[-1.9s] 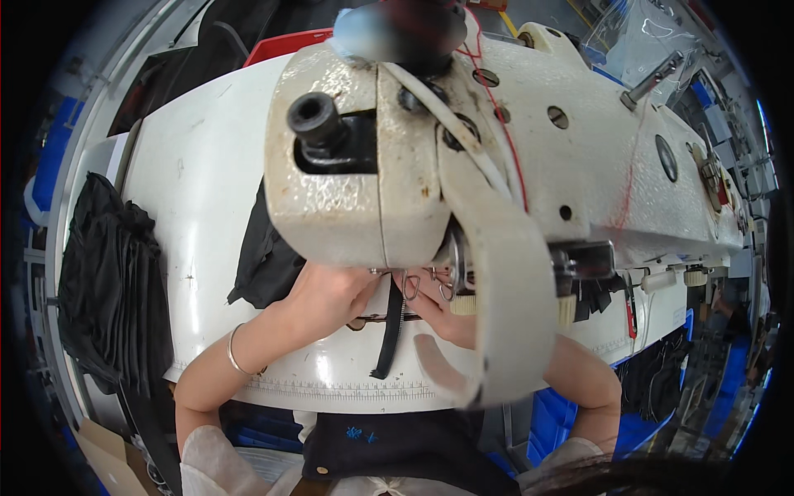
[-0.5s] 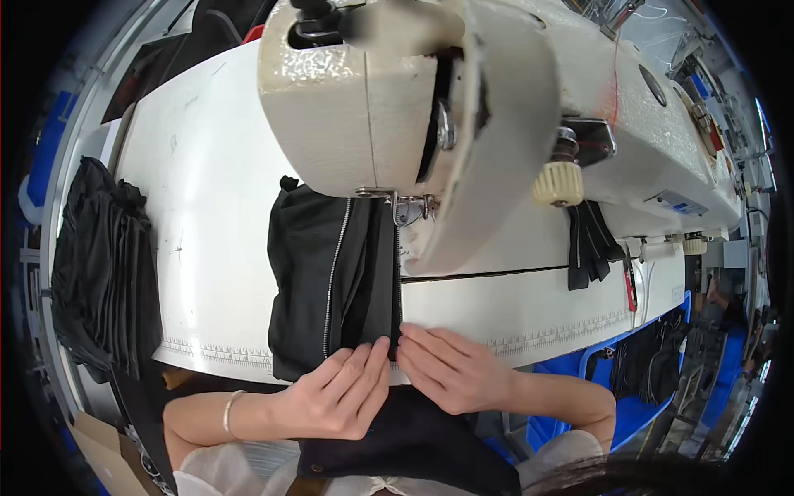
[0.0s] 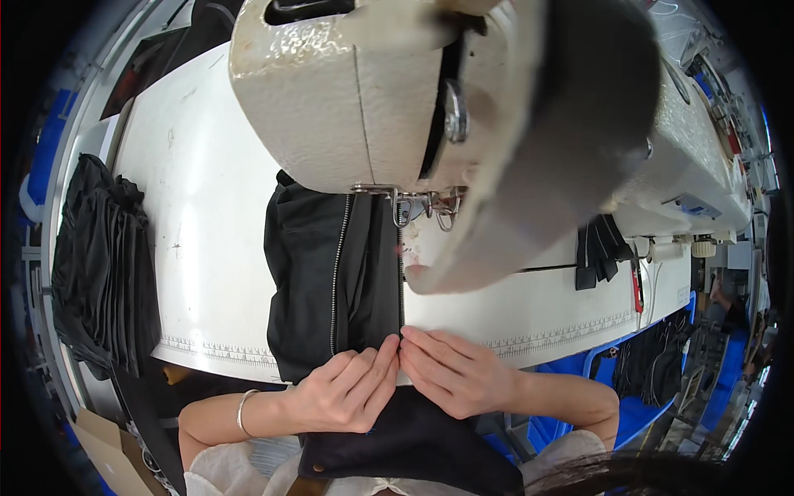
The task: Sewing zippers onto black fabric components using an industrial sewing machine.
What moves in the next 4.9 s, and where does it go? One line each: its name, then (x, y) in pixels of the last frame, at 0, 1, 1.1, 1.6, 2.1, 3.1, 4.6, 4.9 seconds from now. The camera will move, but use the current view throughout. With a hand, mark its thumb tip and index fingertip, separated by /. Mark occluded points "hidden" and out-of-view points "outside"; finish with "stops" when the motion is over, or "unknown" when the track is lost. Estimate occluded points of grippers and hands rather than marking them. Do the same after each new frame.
black fabric pouch panel: (329, 279) hidden hidden hidden hidden (284, 202) (251, 275) (249, 275)
black zipper strip: (398, 285) hidden hidden hidden hidden (392, 286) (392, 312) (392, 314)
left hand: (372, 370)/(384, 353) (345, 258)/(361, 236) (353, 266)/(369, 242) (354, 273)/(380, 251) (353, 271)/(374, 245) (269, 148)/(270, 142) (358, 285)/(380, 258) (357, 287)/(380, 260)
right hand: (429, 378)/(415, 353) (424, 271)/(413, 258) (425, 270)/(416, 256) (433, 270)/(425, 251) (423, 282)/(414, 266) (421, 364)/(413, 358) (420, 298)/(409, 286) (421, 306)/(417, 296)

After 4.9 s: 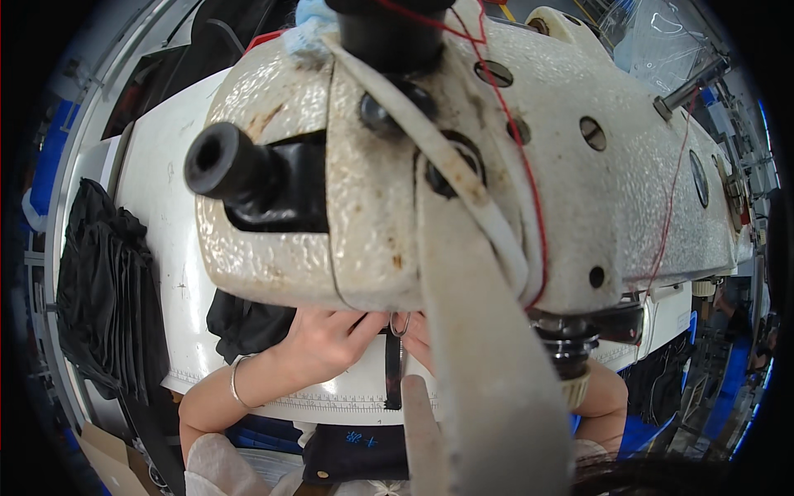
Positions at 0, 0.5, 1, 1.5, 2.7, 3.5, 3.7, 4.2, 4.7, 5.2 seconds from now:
black fabric pouch panel: (254, 322) (251, 295) (321, 315) (313, 312) (325, 337) (329, 328) (331, 333) (288, 323) hidden hidden
black zipper strip: (393, 360) (392, 338) (400, 327) (399, 318) (396, 345) (399, 329) (402, 331) hidden hidden hidden
left hand: (360, 332)/(382, 307) (363, 301)/(379, 287) (355, 430)/(369, 415) (297, 364)/(305, 353) (365, 425)/(377, 414) (373, 413)/(391, 399) (375, 411)/(393, 397) (369, 343)/(388, 321) (354, 313)/(373, 291) (350, 325)/(373, 314)
right hand: (422, 351)/(418, 342) (419, 327)/(401, 308) (426, 409)/(409, 390) (425, 400)/(413, 390) (425, 413)/(414, 401) (430, 413)/(415, 399) (439, 416)/(421, 392) (421, 350)/(415, 341) (416, 322)/(422, 318) (421, 332)/(415, 312)

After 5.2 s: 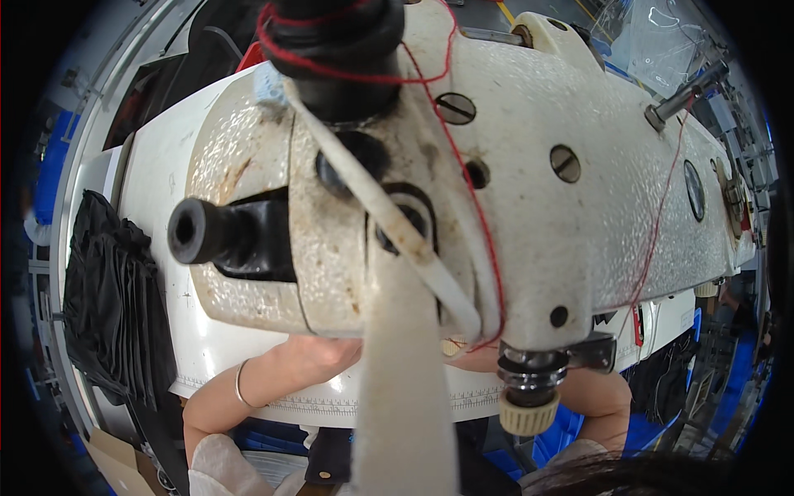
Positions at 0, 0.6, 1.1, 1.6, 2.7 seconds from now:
black fabric pouch panel: hidden hidden (294, 311) hidden (366, 389)
left hand: (353, 330)/(375, 319) (355, 324)/(386, 306) (373, 326)/(387, 312) (358, 286)/(365, 270) (277, 345)/(268, 333)
right hand: (422, 336)/(415, 317) (432, 329)/(425, 313) (428, 336)/(429, 326) (436, 317)/(435, 310) (457, 373)/(465, 357)

